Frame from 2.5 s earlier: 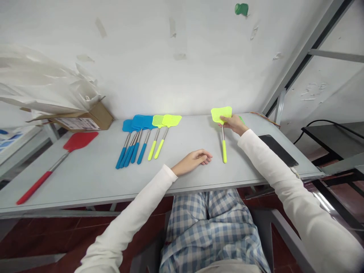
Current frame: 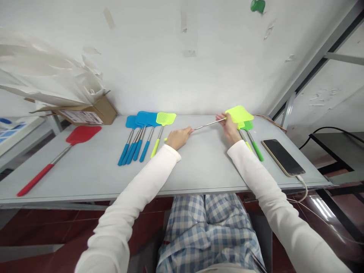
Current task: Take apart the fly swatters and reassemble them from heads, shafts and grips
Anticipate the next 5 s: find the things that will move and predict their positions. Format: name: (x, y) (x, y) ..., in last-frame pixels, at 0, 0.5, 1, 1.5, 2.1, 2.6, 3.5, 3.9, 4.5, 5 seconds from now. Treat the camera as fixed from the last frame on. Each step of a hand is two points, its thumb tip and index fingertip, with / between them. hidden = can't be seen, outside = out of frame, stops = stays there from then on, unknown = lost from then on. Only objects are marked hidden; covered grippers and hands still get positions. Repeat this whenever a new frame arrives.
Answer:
yellow fly swatter: (212, 123) (212, 122) (213, 123) (207, 125) (207, 124) (214, 118) (213, 117) (211, 118) (211, 118) (202, 120)
left hand: (194, 132)/(191, 134) (189, 129)/(186, 132) (189, 133)/(188, 134) (197, 132)/(194, 133) (200, 132)/(196, 133) (191, 129)/(188, 132) (172, 126)/(170, 129) (170, 127)/(169, 130) (180, 124)/(176, 129) (190, 126)/(191, 130)
right hand: (224, 115)/(221, 116) (230, 111)/(226, 113) (237, 110)/(233, 113) (213, 116)/(208, 120) (216, 112)/(210, 120) (236, 104)/(229, 111) (254, 102)/(247, 108) (250, 103)/(242, 108) (240, 105)/(237, 107) (206, 110)/(200, 115)

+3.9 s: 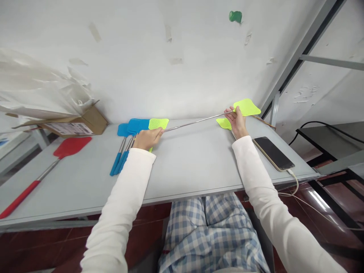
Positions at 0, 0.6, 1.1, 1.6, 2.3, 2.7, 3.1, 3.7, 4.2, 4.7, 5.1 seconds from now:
yellow fly swatter: (202, 120) (202, 121) (191, 123) (194, 120) (193, 130) (218, 135) (228, 135) stops
yellow fly swatter: (156, 133) (156, 133) (156, 133) (156, 133) (156, 133) (155, 137) (155, 136) (185, 133) (186, 134) (197, 128) (198, 124)
left hand: (162, 132)/(162, 135) (172, 128)/(169, 134) (182, 130)/(183, 133) (190, 134)/(190, 129) (195, 140)/(196, 136) (166, 136)/(164, 130) (156, 135)/(155, 135) (190, 135)/(190, 132) (188, 137)/(189, 135) (183, 134)/(182, 134) (171, 132)/(170, 132)
right hand: (238, 103)/(232, 108) (229, 106)/(227, 108) (196, 113)/(191, 118) (199, 110)/(195, 117) (200, 146)/(202, 148) (229, 151)/(231, 151) (239, 148)/(240, 147) (194, 122)/(189, 124) (194, 121)/(192, 126) (214, 112)/(213, 117) (223, 108)/(219, 113)

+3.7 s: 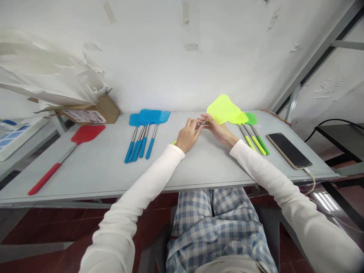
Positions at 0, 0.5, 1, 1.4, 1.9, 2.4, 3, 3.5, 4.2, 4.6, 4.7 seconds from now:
yellow fly swatter: (205, 121) (203, 123) (214, 118) (215, 113) (219, 114) (214, 118) (218, 114) (218, 109) (215, 114) (214, 115) (211, 115)
left hand: (202, 127)/(201, 124) (199, 129)/(199, 128) (193, 126)/(192, 126) (182, 123)/(180, 124) (185, 125)/(183, 125) (199, 125)/(196, 122) (187, 124)/(182, 124) (167, 120)/(165, 123) (173, 118)/(169, 123) (196, 118)/(196, 124) (195, 119)/(195, 124)
right hand: (207, 113)/(201, 115) (207, 112)/(204, 118) (227, 104)/(226, 110) (236, 100)/(232, 105) (240, 100)/(236, 103) (214, 108)/(204, 115) (234, 99)/(230, 105) (253, 95)/(248, 100) (239, 101)/(233, 105) (211, 108)/(204, 111) (210, 108)/(203, 111)

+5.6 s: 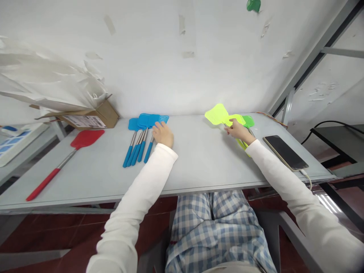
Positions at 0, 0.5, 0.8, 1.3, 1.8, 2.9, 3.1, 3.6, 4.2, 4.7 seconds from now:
yellow fly swatter: (227, 127) (237, 129) (237, 133) stops
blue fly swatter: (155, 134) (155, 131) (184, 113) (200, 125) (210, 119) (206, 120) (207, 119) (202, 123) (204, 122) (208, 115)
left hand: (166, 130)/(164, 125) (156, 134)/(154, 130) (181, 122)/(181, 116) (194, 132)/(192, 125) (194, 130)/(192, 129) (178, 130)/(177, 131) (178, 129)/(178, 130) (194, 128)/(191, 129) (195, 129)/(190, 130) (172, 125)/(169, 128)
right hand: (226, 128)/(228, 122) (242, 130)/(239, 126) (201, 128)/(201, 123) (203, 116)/(197, 122) (219, 106)/(215, 114) (237, 104)/(230, 110) (237, 107)/(234, 108) (206, 114)/(200, 117) (207, 113)/(204, 118) (241, 99)/(236, 103)

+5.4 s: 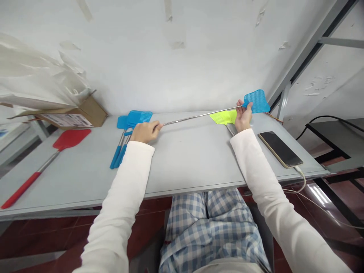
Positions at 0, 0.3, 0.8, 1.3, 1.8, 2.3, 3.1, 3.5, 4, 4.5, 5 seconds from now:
blue fly swatter: (204, 114) (193, 116) (196, 107) (218, 130) (220, 131) (228, 128) (219, 125) stops
blue fly swatter: (133, 130) (133, 130) (133, 130) (134, 133) (137, 131) (152, 107) (197, 123) (204, 119) (200, 115) stops
left hand: (160, 125)/(157, 129) (186, 122)/(185, 125) (185, 121)/(186, 117) (148, 129)/(144, 125) (144, 130)/(138, 126) (154, 115)/(151, 111) (193, 130)/(192, 130) (191, 129)/(188, 130) (175, 125)/(173, 126) (170, 125)/(169, 127) (180, 126)/(177, 127)
right hand: (252, 102)/(241, 100) (199, 106)/(191, 108) (192, 111)/(185, 113) (224, 135)/(220, 130) (226, 132)/(224, 132) (226, 126)/(226, 124) (202, 116)/(198, 116) (213, 106)/(212, 111) (224, 101)/(222, 105) (231, 100)/(225, 103) (225, 101)/(217, 102)

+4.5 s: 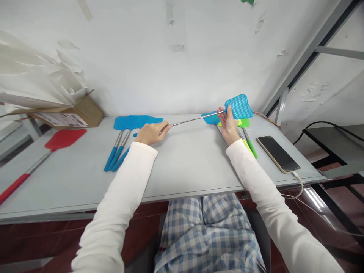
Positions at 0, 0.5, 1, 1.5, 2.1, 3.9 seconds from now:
blue fly swatter: (199, 118) (200, 119) (197, 122) (192, 124) (191, 123) (199, 122)
left hand: (168, 127)/(167, 129) (178, 129)/(175, 130) (183, 129)/(180, 131) (186, 130)/(182, 133) (190, 129)/(186, 131) (176, 124)/(175, 131)
right hand: (229, 104)/(224, 107) (223, 105)/(216, 105) (199, 114)/(191, 115) (205, 115)/(198, 117) (197, 113)/(189, 117) (221, 112)/(205, 114)

